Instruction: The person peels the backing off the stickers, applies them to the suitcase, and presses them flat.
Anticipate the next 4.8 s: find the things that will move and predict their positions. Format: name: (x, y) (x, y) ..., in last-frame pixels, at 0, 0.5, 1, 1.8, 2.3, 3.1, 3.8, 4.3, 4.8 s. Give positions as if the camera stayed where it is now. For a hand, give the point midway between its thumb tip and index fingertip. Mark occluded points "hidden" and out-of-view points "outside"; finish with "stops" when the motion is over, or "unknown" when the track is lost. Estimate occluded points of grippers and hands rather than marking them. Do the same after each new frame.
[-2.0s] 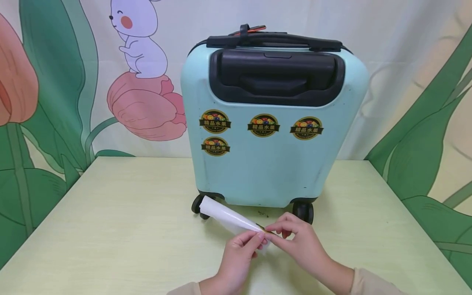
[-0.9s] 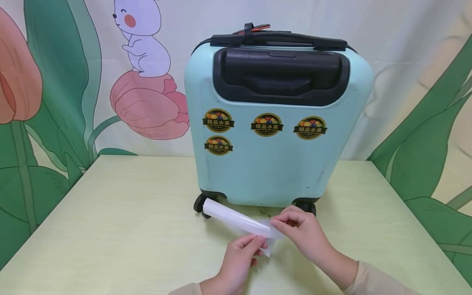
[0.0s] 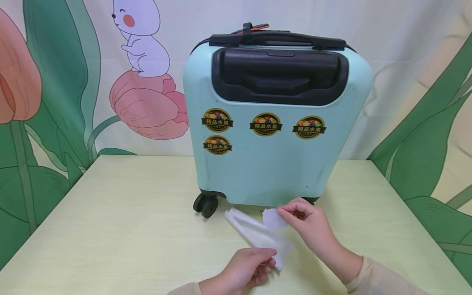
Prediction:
round black and gold fruit sticker: (274, 219) (267, 220) (262, 208) (267, 200) (270, 187) (260, 151) stops
left hand: (272, 243) (262, 216) (255, 210) (258, 206) (251, 192) (251, 170) (250, 164) stops
right hand: (275, 207) (266, 220) (268, 207) (275, 200) (279, 189) (269, 158) stops

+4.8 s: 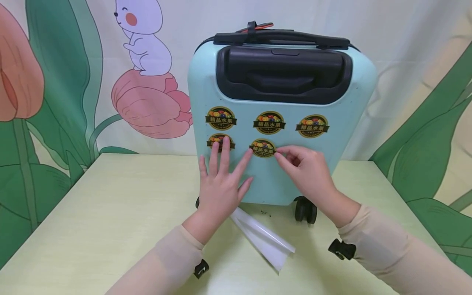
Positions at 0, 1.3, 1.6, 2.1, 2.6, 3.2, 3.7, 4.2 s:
left hand: (251, 163) (245, 169) (246, 167) (247, 163) (251, 166) (255, 170) (253, 180) (261, 162)
right hand: (271, 155) (279, 102) stops

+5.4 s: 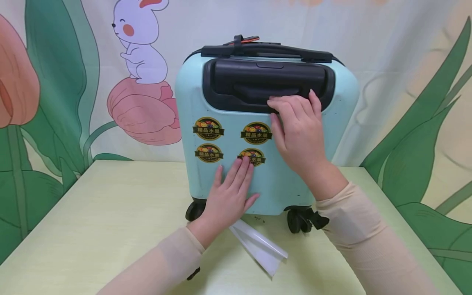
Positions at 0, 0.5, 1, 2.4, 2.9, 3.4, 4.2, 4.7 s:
left hand: (255, 177) (254, 186) (258, 170) (257, 166) (259, 174) (260, 169) (260, 169) unknown

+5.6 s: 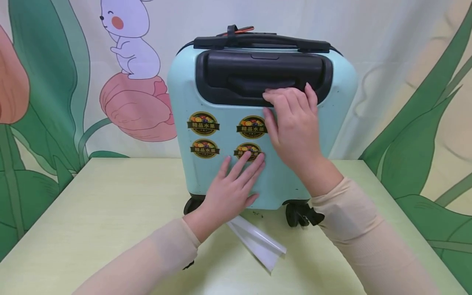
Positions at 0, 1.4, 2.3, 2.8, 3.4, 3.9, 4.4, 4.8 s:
white backing sheet: (254, 239) (254, 239) (254, 239) (254, 239) (252, 239) (253, 236) (263, 242) (261, 237)
left hand: (260, 175) (247, 183) (237, 197) (230, 213) (228, 218) (222, 218) (251, 242) (256, 232)
right hand: (263, 105) (263, 104) (256, 152) (262, 223) (261, 231) (264, 221) (261, 217) (265, 205)

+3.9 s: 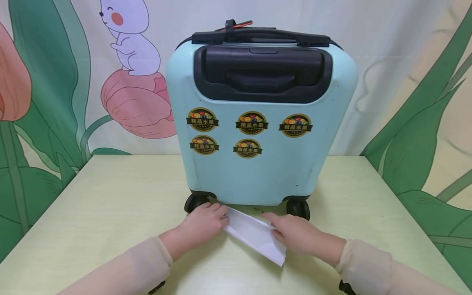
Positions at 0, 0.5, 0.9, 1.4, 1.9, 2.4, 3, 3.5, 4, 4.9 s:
white backing sheet: (253, 232) (262, 238) (261, 233) (254, 238) (263, 237) (264, 243) (251, 238) (243, 227) (255, 218) (239, 243)
round black and gold fruit sticker: hidden hidden (269, 234) (264, 204) (263, 202) (261, 207) (264, 207) (268, 211) (272, 209) (268, 206)
left hand: (222, 215) (251, 238) (256, 229) (253, 211) (255, 210) (256, 212) (250, 214) (245, 208) (250, 218) (270, 210)
right hand: (264, 217) (261, 213) (265, 202) (260, 214) (260, 212) (261, 214) (269, 210) (271, 207) (277, 201) (273, 202)

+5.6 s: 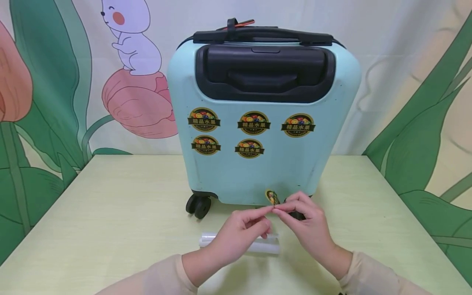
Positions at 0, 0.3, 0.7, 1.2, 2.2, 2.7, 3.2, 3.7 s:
round black and gold fruit sticker: (272, 198) (274, 194) (269, 200) (272, 193) (288, 170) (289, 155) (290, 153) (288, 150)
left hand: (270, 208) (266, 205) (257, 201) (253, 192) (269, 117) (268, 131) (270, 128) (270, 127)
right hand: (271, 207) (272, 204) (276, 198) (282, 194) (298, 173) (298, 162) (297, 160) (296, 157)

